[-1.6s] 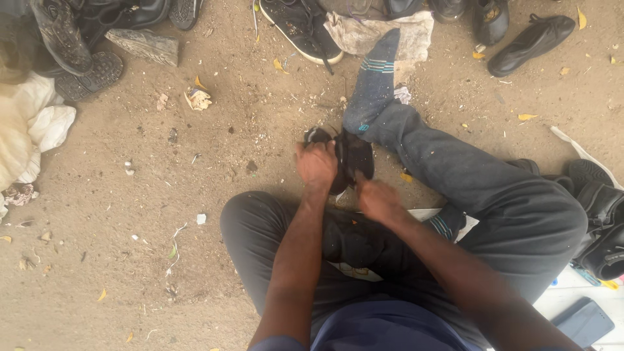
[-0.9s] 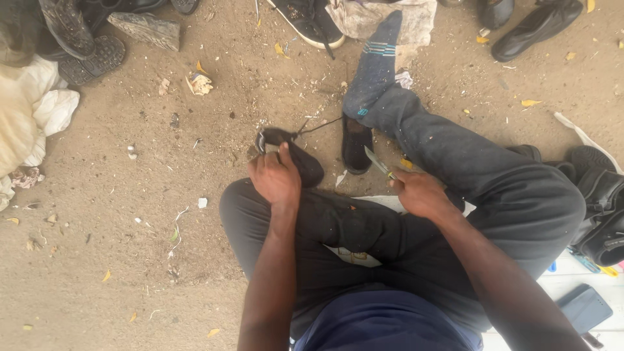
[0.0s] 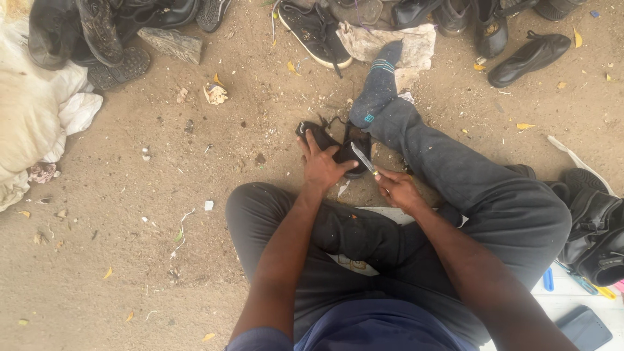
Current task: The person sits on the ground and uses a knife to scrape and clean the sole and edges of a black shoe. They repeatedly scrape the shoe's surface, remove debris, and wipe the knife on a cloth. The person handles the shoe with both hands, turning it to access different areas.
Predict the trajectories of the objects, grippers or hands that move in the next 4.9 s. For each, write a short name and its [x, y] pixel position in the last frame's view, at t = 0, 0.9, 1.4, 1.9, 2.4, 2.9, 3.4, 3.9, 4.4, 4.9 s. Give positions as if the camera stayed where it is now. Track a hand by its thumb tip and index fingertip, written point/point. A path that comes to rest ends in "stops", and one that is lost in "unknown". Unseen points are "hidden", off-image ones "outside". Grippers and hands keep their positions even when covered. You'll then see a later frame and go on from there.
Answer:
knife with yellow collar: [368, 163] [374, 167] [385, 161] [477, 105] [187, 58] [324, 136] [358, 65] outside [328, 147] [371, 138]
black shoe upper with lace: [321, 139] [321, 114] [273, 141] [294, 146] [300, 138] [317, 150] hidden hidden hidden hidden
black shoe sole: [357, 151] [361, 165] [364, 172] [471, 153] hidden hidden hidden hidden hidden hidden
dirty white cloth: [386, 44] [386, 44] [386, 44] [386, 44] [386, 44] [386, 44] [386, 44] [365, 27] [286, 122] [290, 127]
left hand: [351, 165]/[339, 149] [327, 119]/[322, 110] [258, 139]/[254, 140] [283, 134]/[278, 140] [287, 131]/[282, 126] [303, 133]/[309, 133] [288, 121]/[287, 123] [296, 115]/[296, 116] [267, 100]/[276, 98] [261, 120]/[272, 106]
right hand: [377, 179]/[373, 169] [365, 188]/[369, 179] [378, 188]/[382, 184] [490, 129]/[498, 125] [210, 108]/[221, 84] [332, 151]/[342, 145] [421, 80]/[437, 67] [397, 17]/[406, 9] [325, 147]/[328, 136] [341, 154]/[348, 152]

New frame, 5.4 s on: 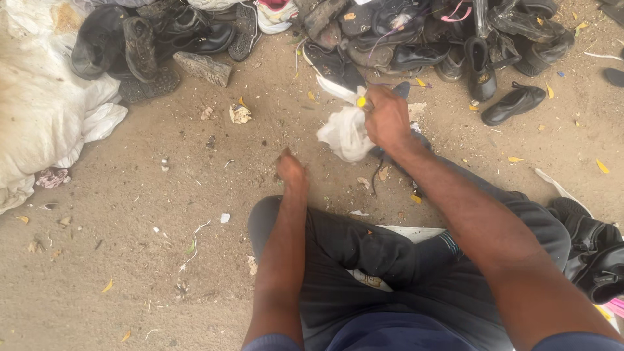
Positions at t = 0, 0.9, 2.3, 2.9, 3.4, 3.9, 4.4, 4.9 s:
knife with yellow collar: [351, 97] [301, 113] [434, 61] [423, 160] [495, 165] [402, 179] [381, 185] [374, 189]
dirty white cloth: [347, 133] [329, 137] [386, 70] [405, 177] hidden hidden hidden hidden
black leather lace-up shoe: hidden hidden [313, 129] [313, 129] [317, 133] [355, 148] [353, 149] [346, 147]
left hand: [288, 149]/[289, 151] [361, 155]/[356, 146] [373, 65]/[373, 47] [339, 158]/[340, 158] [294, 142]/[291, 135] [334, 162]/[332, 157] [339, 170]/[337, 168] [340, 166]/[339, 166]
right hand: [367, 103]/[368, 100] [315, 127]/[317, 115] [387, 94]/[407, 95] [414, 179]/[414, 182] [474, 155]/[470, 158] [405, 193]/[404, 201] [388, 203]/[391, 199] [382, 207]/[382, 203]

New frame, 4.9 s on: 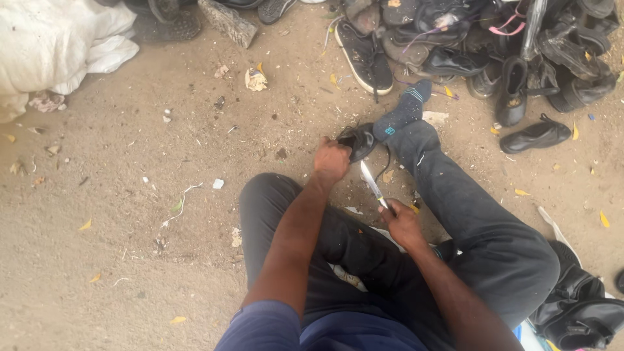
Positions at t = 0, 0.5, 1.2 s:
knife with yellow collar: [375, 188] [366, 163] [359, 162]
black leather lace-up shoe: [355, 143] [347, 134] [368, 124]
right hand: [380, 208]/[381, 205] [377, 181]/[380, 173] [368, 183]/[369, 186]

